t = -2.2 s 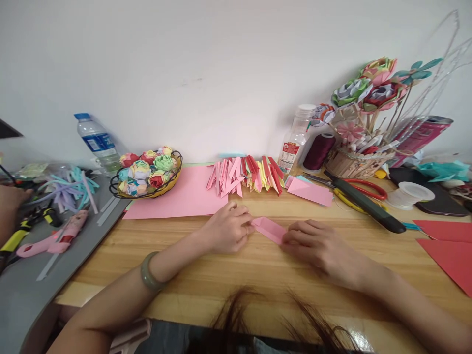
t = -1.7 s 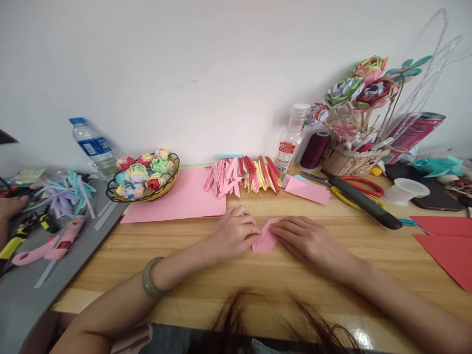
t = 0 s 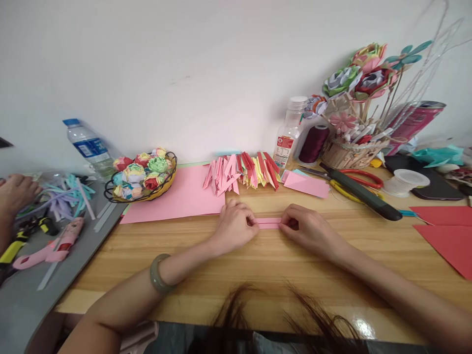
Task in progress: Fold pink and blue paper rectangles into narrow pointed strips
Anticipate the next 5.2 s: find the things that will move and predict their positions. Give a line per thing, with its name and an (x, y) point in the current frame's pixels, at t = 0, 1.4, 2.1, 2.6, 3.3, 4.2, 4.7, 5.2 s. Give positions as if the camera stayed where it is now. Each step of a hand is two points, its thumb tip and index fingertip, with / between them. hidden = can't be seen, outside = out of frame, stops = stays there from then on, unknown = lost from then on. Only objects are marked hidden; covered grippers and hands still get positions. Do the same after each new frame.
left hand: (254, 224)/(254, 228) (265, 241)/(275, 228) (259, 239)/(265, 229) (262, 237)/(264, 233) (258, 223)/(256, 223) (260, 225)/(258, 222) (270, 230)/(269, 229) (269, 232)/(265, 232)
right hand: (285, 223)/(285, 229) (286, 221)/(280, 220) (296, 229)/(285, 225) (287, 228)/(280, 225) (278, 221)/(279, 225) (281, 223)/(284, 224) (277, 230)/(277, 236) (285, 231)/(276, 234)

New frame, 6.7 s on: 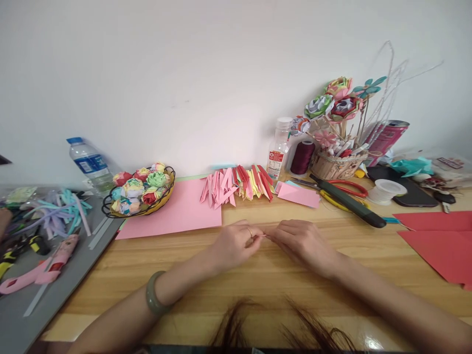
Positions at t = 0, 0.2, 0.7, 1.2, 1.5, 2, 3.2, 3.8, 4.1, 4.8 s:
pink paper folded into a pointed strip: (265, 235) (267, 236) (225, 194) (208, 192) (220, 193) (225, 188) stops
pink paper rectangle: (299, 196) (299, 196) (299, 196) (296, 195) (297, 194) (296, 192) (268, 233) (269, 234) (269, 233) (263, 236)
left hand: (262, 236)/(264, 238) (264, 238)/(266, 239) (224, 198)/(225, 197) (211, 188)/(209, 193) (221, 199)/(226, 202) (247, 227)/(252, 229) (251, 234)/(255, 234) (250, 236)/(252, 236) (250, 237)/(253, 238) (253, 235)/(254, 230)
right hand: (273, 237)/(263, 234) (276, 237)/(273, 240) (301, 210)/(300, 214) (299, 203)/(298, 193) (303, 203)/(303, 202) (310, 196)/(309, 200) (283, 229)/(282, 230) (283, 227)/(282, 222) (285, 228)/(284, 225) (282, 239)/(271, 236)

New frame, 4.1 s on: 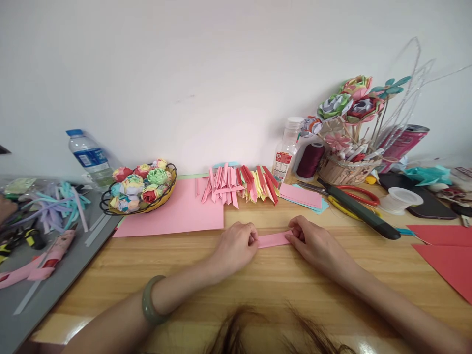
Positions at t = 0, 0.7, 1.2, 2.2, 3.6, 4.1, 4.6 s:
pink paper rectangle: (274, 239) (267, 241) (268, 241) (273, 233) (273, 227) stops
left hand: (252, 242)/(256, 242) (256, 240)/(257, 234) (256, 237)/(257, 239) (258, 233)/(254, 233) (259, 229)/(253, 230) (261, 229)/(252, 227) (260, 228)/(253, 223)
right hand: (290, 234)/(289, 231) (287, 246)/(275, 242) (286, 242)/(276, 240) (290, 225)/(290, 232) (294, 225)/(290, 228) stops

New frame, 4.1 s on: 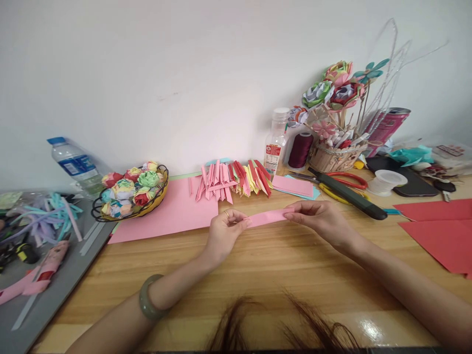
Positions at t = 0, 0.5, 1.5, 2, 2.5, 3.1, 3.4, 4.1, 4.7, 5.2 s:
pink paper rectangle: (265, 218) (266, 218) (268, 218) (267, 222) (266, 229) (266, 229) (269, 228) (265, 230) (259, 232) (264, 230)
left hand: (255, 221)/(246, 220) (253, 221)/(247, 217) (251, 220)/(249, 219) (250, 223)/(252, 226) (250, 239)/(253, 242) (260, 237)/(263, 233) (260, 239)/(263, 233) (251, 241)/(256, 237) (247, 241)/(249, 240) (247, 241)/(247, 242)
right hand: (285, 215)/(283, 216) (285, 213)/(284, 216) (288, 212)/(286, 217) (292, 218)/(283, 218) (289, 227)/(284, 229) (283, 229)/(278, 228) (286, 226)/(280, 224) (285, 227)/(280, 225) (274, 231)/(268, 228) (288, 222)/(281, 221)

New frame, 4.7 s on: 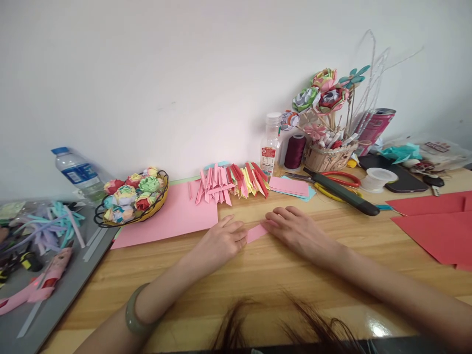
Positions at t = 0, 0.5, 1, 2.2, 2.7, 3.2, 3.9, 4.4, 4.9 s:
pink paper rectangle: (257, 232) (263, 230) (266, 226) (264, 231) (271, 231) stops
left hand: (246, 242)/(248, 240) (245, 241)/(246, 242) (240, 240)/(241, 244) (253, 249)/(263, 244) (260, 254)/(268, 247) (260, 253)/(264, 247) (260, 253)/(262, 250) (260, 254)/(256, 257) (263, 255)/(266, 249)
right hand: (271, 231)/(266, 229) (285, 222)/(278, 221) (288, 220)/(283, 223) (279, 240)/(269, 242) (274, 243)/(272, 244) (275, 240)/(274, 245) (276, 245)/(277, 249) stops

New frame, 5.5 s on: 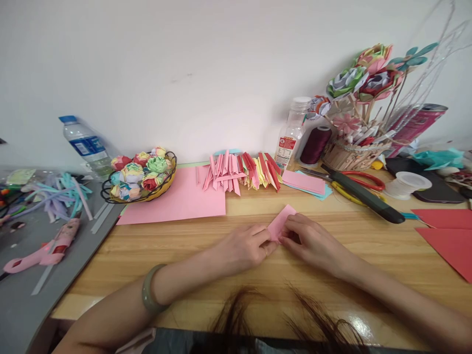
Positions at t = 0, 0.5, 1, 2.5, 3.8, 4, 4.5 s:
pink paper rectangle: (280, 223) (280, 225) (273, 226) (289, 252) (288, 251) (287, 251) (278, 222)
left hand: (273, 249)/(271, 245) (272, 249)/(273, 244) (264, 239)/(267, 233) (262, 233)/(275, 230) (250, 231)/(275, 234) (243, 230)/(271, 239) (269, 241)/(271, 240)
right hand: (284, 235)/(286, 242) (287, 235)/(288, 238) (279, 255)/(268, 246) (283, 235)/(277, 235) (318, 262)/(303, 264) (310, 266)/(307, 277) (281, 239)/(279, 244)

